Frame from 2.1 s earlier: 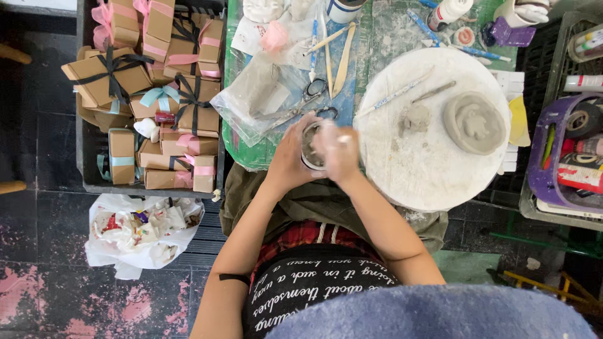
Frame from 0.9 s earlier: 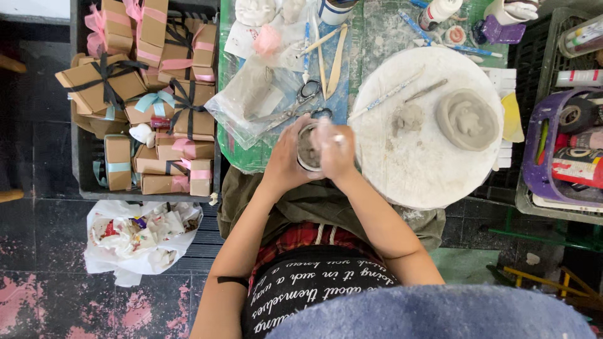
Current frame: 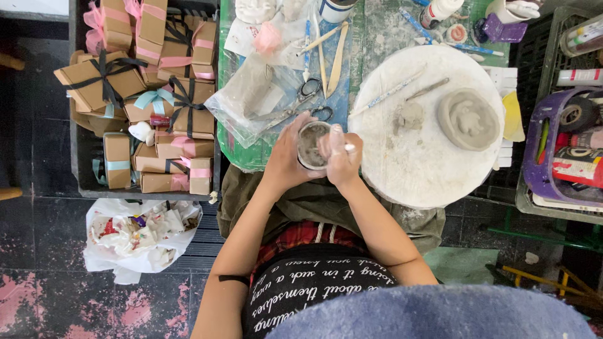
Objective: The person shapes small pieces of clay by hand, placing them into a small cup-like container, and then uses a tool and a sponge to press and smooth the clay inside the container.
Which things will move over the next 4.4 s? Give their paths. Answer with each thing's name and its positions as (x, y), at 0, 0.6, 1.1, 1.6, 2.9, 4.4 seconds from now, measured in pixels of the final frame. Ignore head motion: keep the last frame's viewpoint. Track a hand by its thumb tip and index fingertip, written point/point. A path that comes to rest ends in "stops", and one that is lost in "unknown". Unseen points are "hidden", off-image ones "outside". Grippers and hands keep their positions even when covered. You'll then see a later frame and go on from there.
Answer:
blue and white sculpting tool: (343, 148) (335, 134) (352, 144) (327, 124) (325, 136) (325, 136)
olive green cloth: (316, 202) (316, 202) (316, 202) (316, 202) (316, 202) (292, 232)
left hand: (327, 171)/(305, 114) (327, 171)/(306, 115) (329, 174)/(306, 114) (328, 173)/(308, 115) (252, 160)/(252, 146) (225, 336)/(226, 327)
right hand: (341, 128)/(337, 157) (323, 115)/(327, 147) (347, 124)/(350, 156) (320, 109)/(320, 135) (415, 140)/(400, 78) (262, 205)/(246, 179)

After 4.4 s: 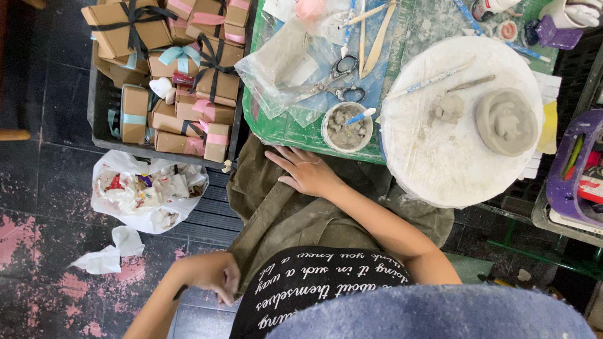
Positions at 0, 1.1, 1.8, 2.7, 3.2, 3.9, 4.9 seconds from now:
blue and white sculpting tool: (360, 117) (360, 117) (360, 117) (360, 117) (382, 115) (373, 131) (383, 130)
olive green cloth: (306, 212) (308, 211) (303, 212) (335, 199) stops
left hand: (228, 303)/(229, 295) (229, 182)/(215, 170) (255, 189)/(253, 177) (317, 168)/(300, 123) (360, 156)/(336, 86) (360, 155)/(338, 84) (361, 152)/(346, 89)
right hand: (281, 180)/(269, 152) (302, 177)/(297, 173) (308, 186)/(303, 162) (357, 167)/(361, 146) (400, 106)/(386, 125) (378, 124)/(374, 127) (389, 122)/(384, 128)

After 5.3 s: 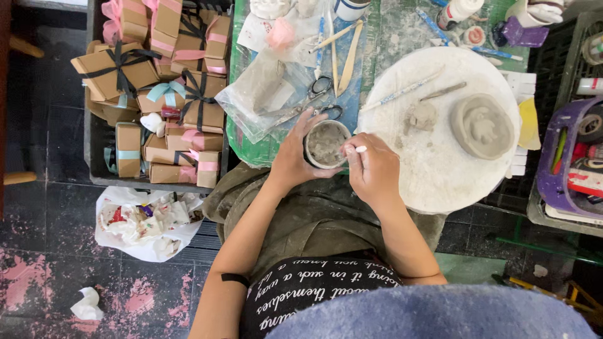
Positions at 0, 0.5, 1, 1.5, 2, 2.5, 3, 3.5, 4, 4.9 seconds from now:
blue and white sculpting tool: (352, 151) (353, 142) (346, 138) (343, 138) (353, 153) (349, 144) (353, 143) (350, 140) (360, 143) (360, 130)
right hand: (350, 142)/(348, 149) (370, 118)/(366, 149) (344, 120)/(341, 150) (337, 123)/(336, 148) (355, 133)/(348, 158) (349, 126)/(348, 155) (352, 131)/(347, 152) (355, 119)/(350, 147) (364, 123)/(356, 153) (372, 110)/(360, 139)

